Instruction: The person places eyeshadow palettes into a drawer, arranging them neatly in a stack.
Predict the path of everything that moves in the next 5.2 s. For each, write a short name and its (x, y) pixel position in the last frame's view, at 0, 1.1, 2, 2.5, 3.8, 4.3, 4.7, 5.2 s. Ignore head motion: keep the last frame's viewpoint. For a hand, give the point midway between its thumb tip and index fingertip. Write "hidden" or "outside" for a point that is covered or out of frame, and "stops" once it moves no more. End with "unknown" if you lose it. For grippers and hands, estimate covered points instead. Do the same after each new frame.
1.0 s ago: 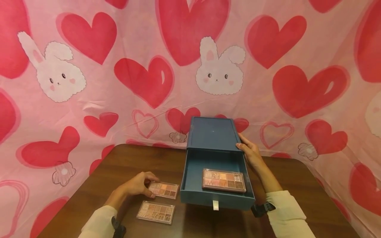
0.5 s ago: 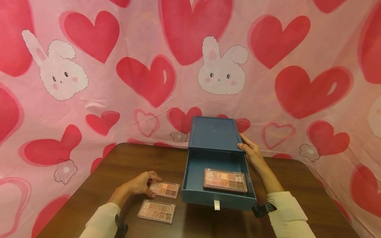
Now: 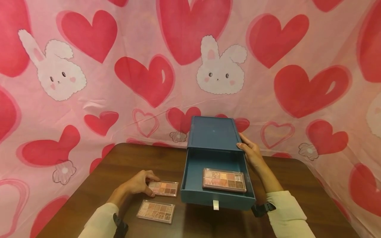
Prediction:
pink and peach eyeshadow palette: (163, 188) (167, 180) (168, 171) (165, 163) (188, 160) (206, 163) (217, 169) (223, 175)
left hand: (157, 191) (159, 183) (159, 174) (156, 166) (179, 163) (198, 165) (210, 170) (218, 176)

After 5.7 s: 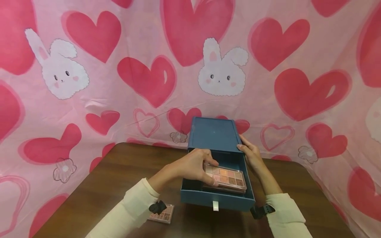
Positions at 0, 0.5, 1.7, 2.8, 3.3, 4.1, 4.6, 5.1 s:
brown and beige eyeshadow palette: (157, 212) (157, 212) (157, 212) (156, 210) (156, 211) (158, 205) (159, 200) (158, 190)
left hand: (219, 177) (217, 170) (169, 183) (152, 211) (153, 214) (153, 208) (153, 202) (153, 193)

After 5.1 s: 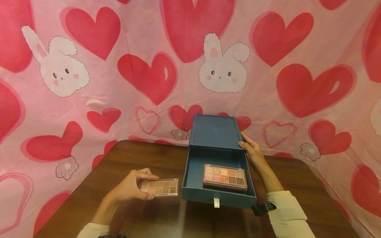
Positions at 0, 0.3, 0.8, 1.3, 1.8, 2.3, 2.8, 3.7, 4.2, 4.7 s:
brown and beige eyeshadow palette: (159, 188) (158, 183) (158, 172) (167, 165) (188, 164) (207, 167) (221, 171) stops
left hand: (155, 191) (153, 185) (152, 175) (163, 167) (185, 165) (204, 167) (219, 169) (220, 163) (195, 161) (204, 206)

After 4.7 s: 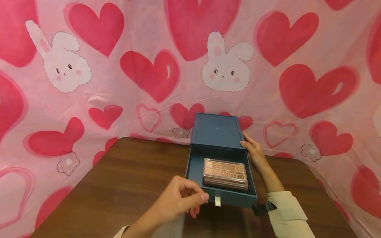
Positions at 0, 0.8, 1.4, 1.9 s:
brown and beige eyeshadow palette: (225, 171) (225, 171) (226, 168) (224, 154)
blue drawer with white pull tab: (219, 180) (219, 180) (220, 177) (219, 163)
left hand: (207, 203) (226, 202) (228, 199) (226, 181)

